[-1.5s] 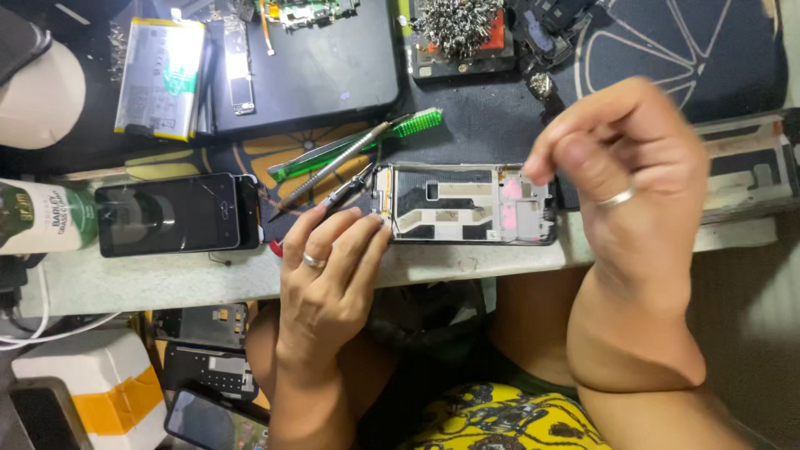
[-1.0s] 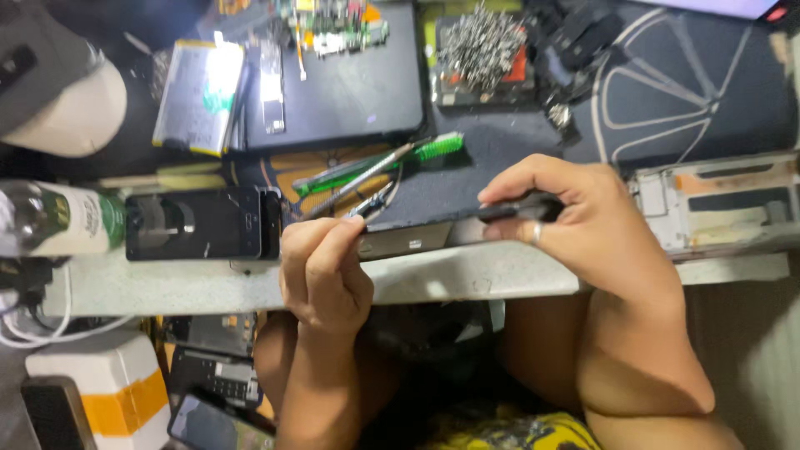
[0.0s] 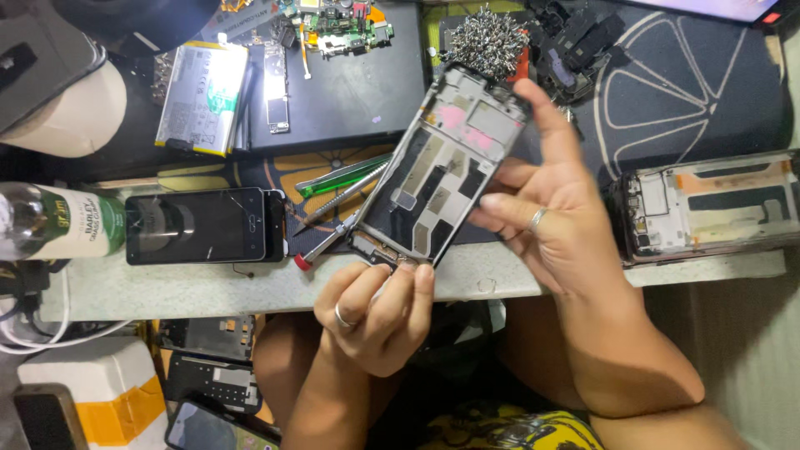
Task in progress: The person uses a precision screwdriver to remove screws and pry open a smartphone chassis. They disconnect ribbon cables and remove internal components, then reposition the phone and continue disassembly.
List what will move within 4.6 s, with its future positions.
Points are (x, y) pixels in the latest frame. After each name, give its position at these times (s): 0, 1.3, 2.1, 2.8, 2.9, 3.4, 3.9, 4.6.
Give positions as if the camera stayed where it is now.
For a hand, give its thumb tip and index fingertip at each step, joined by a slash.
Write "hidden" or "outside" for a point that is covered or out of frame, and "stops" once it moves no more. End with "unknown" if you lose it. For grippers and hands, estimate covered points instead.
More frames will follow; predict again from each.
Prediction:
smartphone chassis with pink patch: (440, 169) (437, 213) (428, 201) (426, 218) (424, 224) (431, 221) (446, 222) (448, 228)
left hand: (418, 275)/(427, 272) (428, 268)/(403, 241) (413, 249)/(400, 235) (407, 253)/(365, 217) (401, 249)/(356, 207) (401, 253)/(349, 187) (431, 238)/(432, 232) (429, 227)/(425, 231)
right hand: (482, 206)/(530, 88) (480, 189)/(473, 152) (468, 195)/(477, 181) (453, 196)/(456, 179) (438, 221)/(436, 195) (436, 226)/(442, 223) (459, 218)/(460, 218) (455, 223)/(459, 223)

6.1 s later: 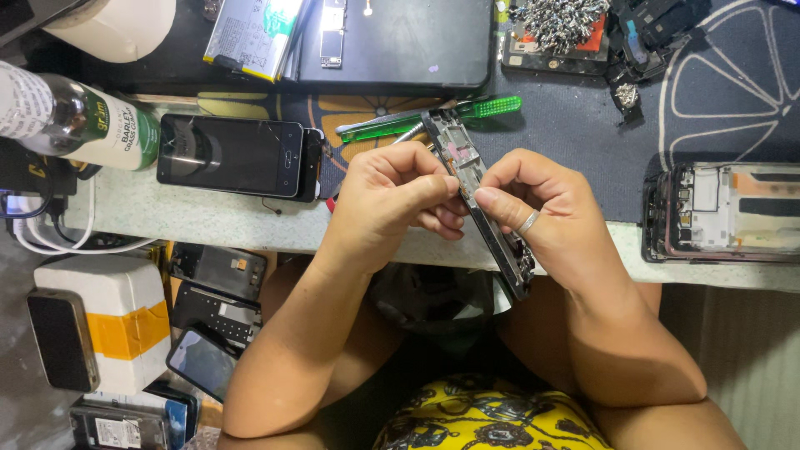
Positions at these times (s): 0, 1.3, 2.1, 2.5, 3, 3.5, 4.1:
smartphone chassis with pink patch: (479, 202) (477, 205) (482, 221) (506, 222) (490, 188) (504, 218) (495, 209)
left hand: (447, 178)/(449, 187) (447, 177)/(448, 191) (445, 258)/(448, 198) (428, 184)/(428, 150) (394, 163)/(388, 147) (394, 168)/(388, 152) (367, 162)/(383, 137)
right hand: (482, 198)/(487, 199) (480, 202)/(486, 203) (528, 220)/(524, 208) (541, 179)/(530, 170) (518, 173)/(527, 147) (523, 184)/(515, 171) (529, 256)/(523, 164)

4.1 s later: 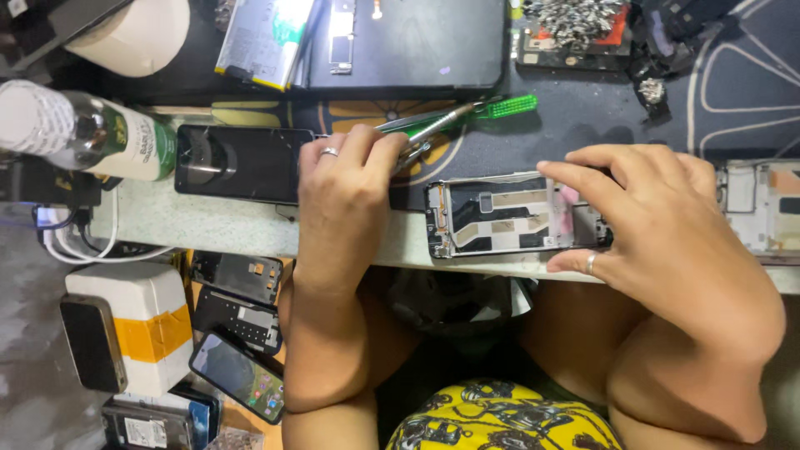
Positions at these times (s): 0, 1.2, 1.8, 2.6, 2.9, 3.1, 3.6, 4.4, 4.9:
smartphone chassis with pink patch: (519, 215) (466, 217) (464, 213) stops
metal precision craft knife: (428, 130) (449, 254) (504, 269) (525, 266) (510, 254) (507, 251) (493, 247) (516, 260) (517, 264)
left hand: (386, 166)/(402, 141) (473, 236)/(470, 228) (491, 258)/(497, 237) (509, 252)/(502, 237) (501, 238)/(489, 235) (497, 232)/(485, 234) (491, 232)/(478, 236) (504, 244)/(492, 244) (509, 243)/(496, 246)
right hand: (555, 264)/(549, 169) (517, 269)/(520, 173) (518, 267)/(521, 170) (516, 268)/(520, 172) (514, 271)/(520, 171) (514, 271)/(519, 172) (512, 272)/(517, 173) (517, 269)/(516, 177) (517, 269)/(516, 177)

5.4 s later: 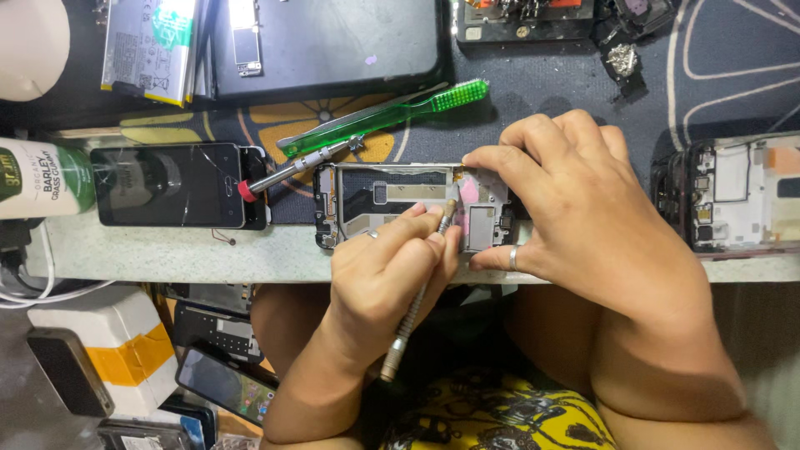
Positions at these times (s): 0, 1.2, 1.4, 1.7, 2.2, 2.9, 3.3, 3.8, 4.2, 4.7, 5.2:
metal precision craft knife: (420, 288) (451, 283) (441, 286) (441, 286) (448, 285) (442, 285) (447, 282) (443, 283) (439, 287) (443, 282) (445, 281)
left hand: (456, 225)/(433, 248) (471, 231)/(454, 242) (462, 230)/(449, 246) (463, 229)/(447, 246) (466, 230)/(450, 246) (460, 243)/(444, 249) (465, 233)/(446, 249) (464, 242)/(448, 248) (462, 236)/(448, 242) (464, 238)/(450, 241) (468, 232)/(454, 238)

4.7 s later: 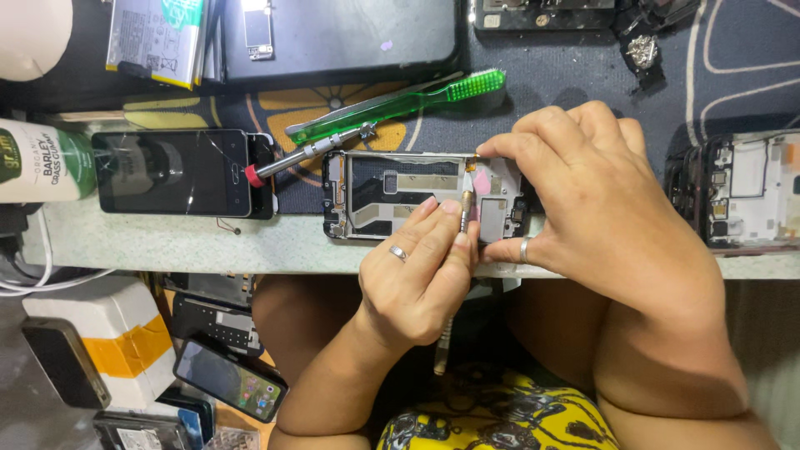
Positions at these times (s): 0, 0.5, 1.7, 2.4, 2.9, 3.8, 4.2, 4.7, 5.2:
tiny orange flex cable: (471, 165) (471, 165) (471, 165) (471, 165) (471, 165) (475, 166) (475, 164) (487, 146) (478, 144)
right hand: (493, 250)/(488, 148) (495, 248)/(492, 148) (491, 247)/(493, 149) (496, 247)/(493, 147) (497, 248)/(495, 148) (490, 172)/(500, 162) (488, 166)/(498, 159) (501, 145)/(513, 143) (496, 148)/(505, 140)

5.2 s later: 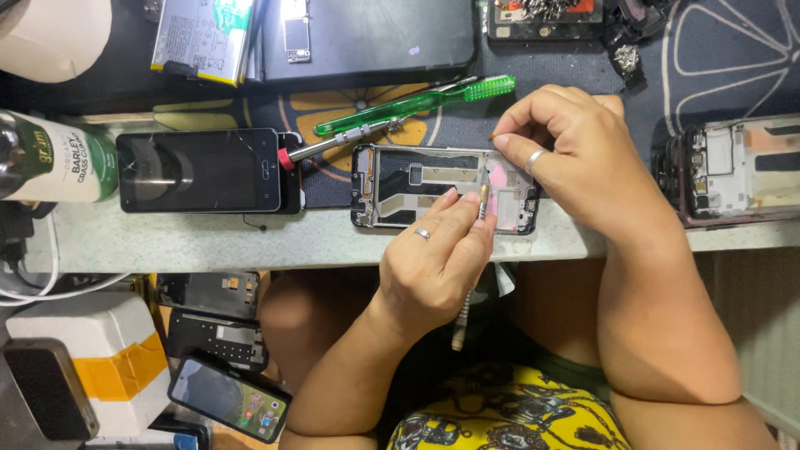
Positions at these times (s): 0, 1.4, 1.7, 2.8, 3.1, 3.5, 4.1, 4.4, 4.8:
right hand: (500, 145)/(507, 139) (499, 144)/(503, 137) (503, 141)/(503, 134) (491, 159)/(496, 143) (496, 149)/(503, 146) (496, 153)/(505, 145) (493, 140)/(505, 138) (491, 138)/(504, 138) (501, 172)/(507, 139)

